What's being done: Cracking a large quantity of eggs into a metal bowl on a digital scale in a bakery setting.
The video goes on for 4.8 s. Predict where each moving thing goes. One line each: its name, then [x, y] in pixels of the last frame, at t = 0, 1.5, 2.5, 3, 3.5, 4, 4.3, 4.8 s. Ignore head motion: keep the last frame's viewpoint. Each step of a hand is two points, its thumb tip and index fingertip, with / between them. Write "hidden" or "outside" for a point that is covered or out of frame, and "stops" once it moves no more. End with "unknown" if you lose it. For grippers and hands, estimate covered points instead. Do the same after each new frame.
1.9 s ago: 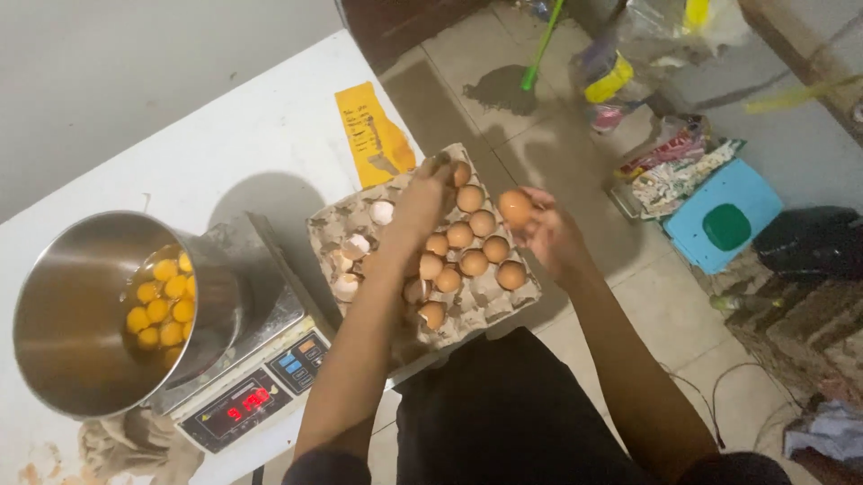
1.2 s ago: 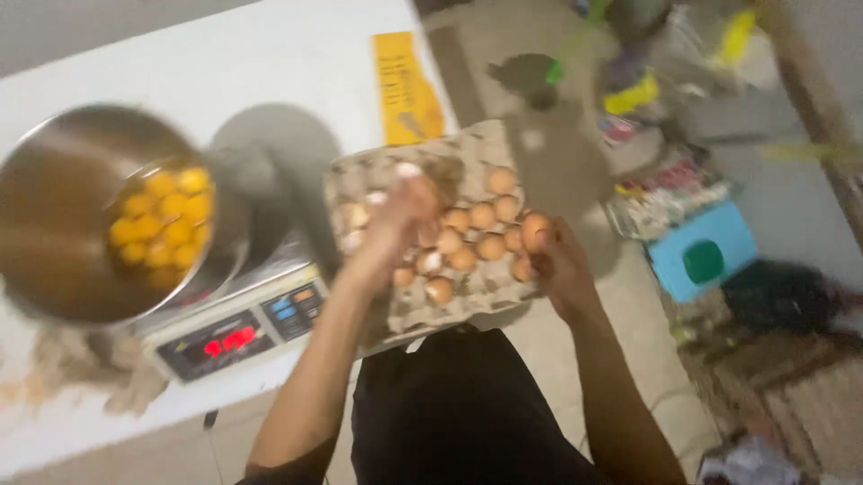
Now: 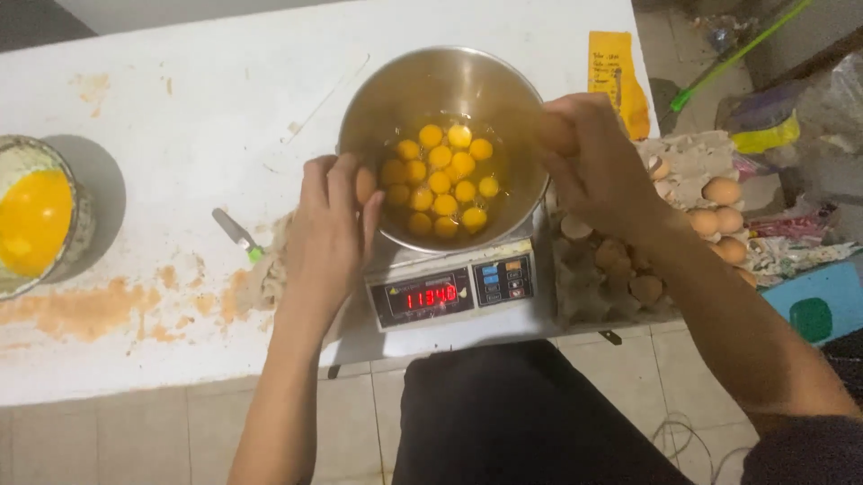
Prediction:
brown egg: [556, 132] [505, 67] [479, 142] [699, 66] [691, 204] stops
brown egg: [363, 185] [405, 92] [392, 153] [537, 136] [599, 152] [594, 170] stops
light brown egg: [813, 176] [813, 176] [813, 176] [813, 176] [813, 176] [809, 183] [846, 178] outside
light brown egg: hidden hidden hidden hidden hidden [710, 200] [714, 202] [752, 190]
left hand: [377, 192]/[353, 161] [425, 107]/[389, 61] [417, 154]/[388, 114] [615, 163]/[583, 112] [632, 176]/[616, 145] [719, 228]/[720, 212] [725, 227]/[723, 213] [755, 216]/[767, 187]
right hand: [549, 141]/[548, 119] [460, 78]/[473, 71] [467, 131]/[486, 100] [690, 117]/[701, 95] [745, 183]/[737, 159] [724, 206]/[730, 182] [775, 190]/[765, 160] outside/[859, 277]

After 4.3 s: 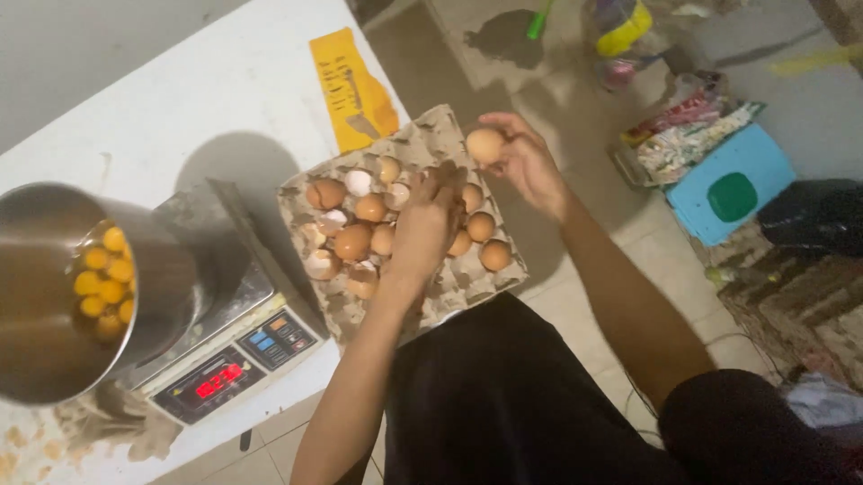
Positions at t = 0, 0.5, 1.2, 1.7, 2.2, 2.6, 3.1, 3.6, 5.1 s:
light brown egg: [484, 145] [634, 213] [563, 258] [574, 246] outside [211, 189] [319, 293] [318, 270] outside
light brown egg: [442, 186] [459, 166] [417, 222] [342, 305] [235, 417] [165, 451] [222, 407] [238, 405] outside
left hand: [462, 207]/[457, 193] [473, 191]/[478, 156] [407, 206]/[417, 223] [347, 307]/[367, 293] [238, 421]/[261, 402] [170, 442]/[187, 423] [235, 406]/[244, 396] [254, 405]/[251, 400] outside
right hand: [492, 153]/[480, 122] [634, 200]/[624, 201] [554, 253]/[552, 244] [569, 234]/[574, 216] outside [208, 167]/[210, 184] [310, 291]/[324, 264] [326, 279]/[316, 252] outside

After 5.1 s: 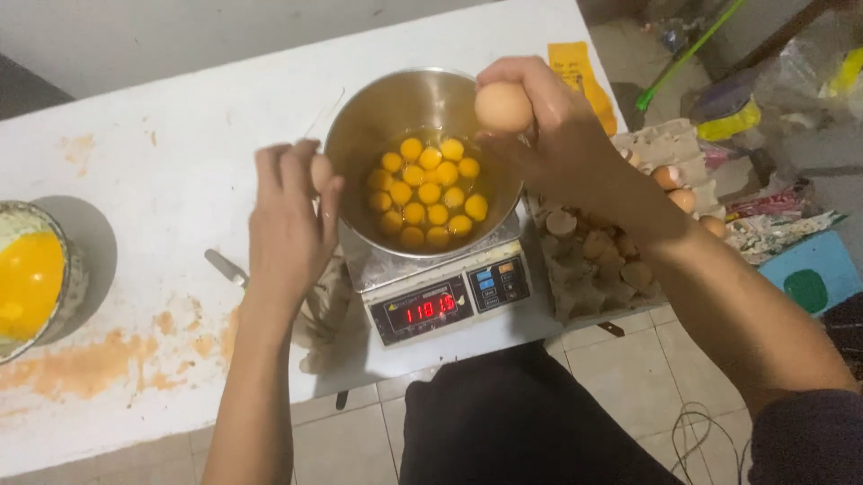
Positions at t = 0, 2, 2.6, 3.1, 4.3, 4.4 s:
light brown egg: [503, 108] [460, 98] [440, 93] [478, 135] [656, 143] [656, 143]
light brown egg: [320, 172] [380, 156] [359, 124] hidden hidden hidden
brown egg: [718, 260] [718, 260] [718, 260] [718, 260] [727, 249] [752, 249]
left hand: [343, 181]/[323, 154] [383, 136]/[371, 93] [409, 143]/[370, 111] unknown
right hand: [479, 133]/[486, 84] [437, 112]/[455, 81] [439, 127]/[461, 82] [550, 161]/[508, 127] [721, 255]/[745, 242] [738, 252]/[754, 241]

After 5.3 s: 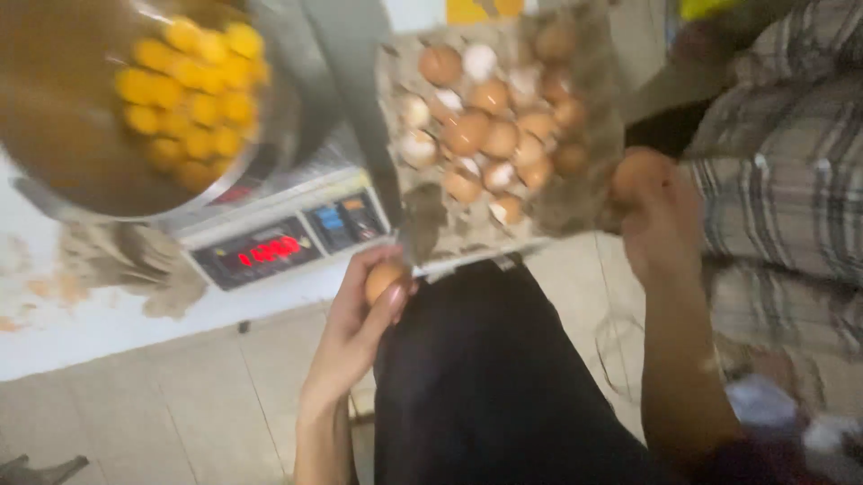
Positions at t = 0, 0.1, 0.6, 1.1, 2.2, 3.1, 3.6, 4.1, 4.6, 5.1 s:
brown egg: [387, 282] [302, 299] outside outside outside hidden hidden outside [399, 234] [432, 226]
brown egg: [642, 178] [571, 172] [170, 61] [82, 39] outside hidden hidden outside [517, 177] [568, 191]
left hand: [398, 287]/[399, 257] [318, 298]/[317, 262] outside outside outside unknown
right hand: [631, 174]/[631, 159] [570, 164]/[565, 145] [208, 53]/outside [152, 48]/outside outside/[62, 2] [116, 67]/[149, 91] [66, 55]/[114, 97] outside/[45, 3] [505, 196]/[502, 168] [548, 209]/[567, 155]

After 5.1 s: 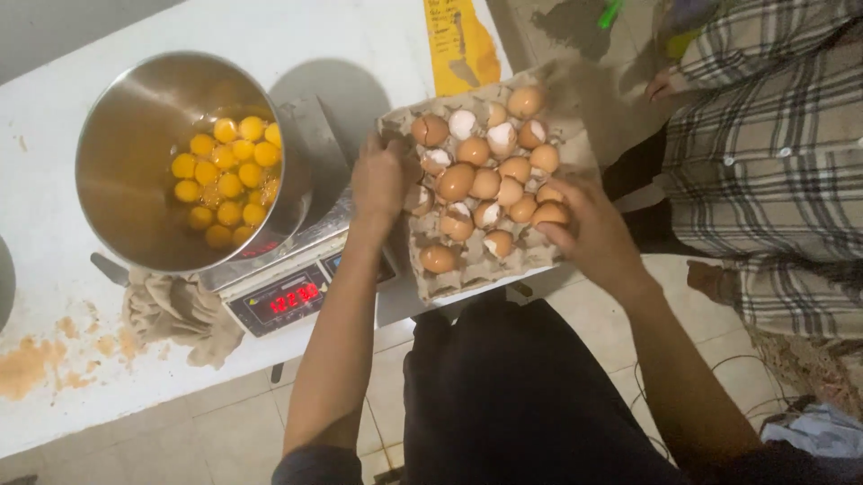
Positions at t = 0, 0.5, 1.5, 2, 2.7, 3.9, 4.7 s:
brown egg: [550, 216] [556, 223] hidden hidden [560, 231] stops
cracked eggshell: [398, 163] [402, 152] [92, 74] [72, 99] [340, 188] [487, 183] [540, 180]
left hand: [406, 161]/[400, 149] [410, 157]/[405, 150] [35, 122]/[2, 91] outside [309, 195]/[304, 183] [436, 234]/[435, 222] [455, 211]/[445, 185]
right hand: [538, 233]/[548, 184] [530, 233]/[537, 191] [60, 78]/outside [80, 98]/[52, 99] [351, 217]/[318, 157] [480, 197]/[485, 169] [551, 187]/[536, 153]

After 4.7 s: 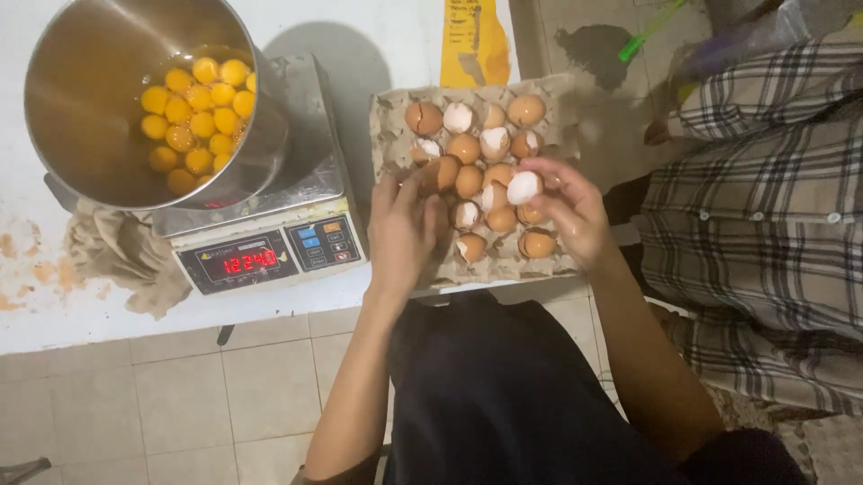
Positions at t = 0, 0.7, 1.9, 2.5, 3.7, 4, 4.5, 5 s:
cracked eggshell: [525, 187] [492, 196] stops
cracked eggshell: [395, 183] [397, 184] [114, 68] outside [463, 222] stops
left hand: [433, 201]/[427, 172] [407, 205]/[381, 180] [125, 115]/[97, 86] outside [379, 232]/[387, 214] [394, 242]/[404, 223] [368, 249]/[377, 234] [415, 273]/[407, 238]
right hand: [533, 196]/[525, 159] [522, 199]/[509, 188] [192, 59]/[106, 29] [89, 40]/[62, 21] [519, 148]/[534, 143] [514, 139]/[516, 136] [513, 157]/[503, 145] [501, 212]/[493, 203]

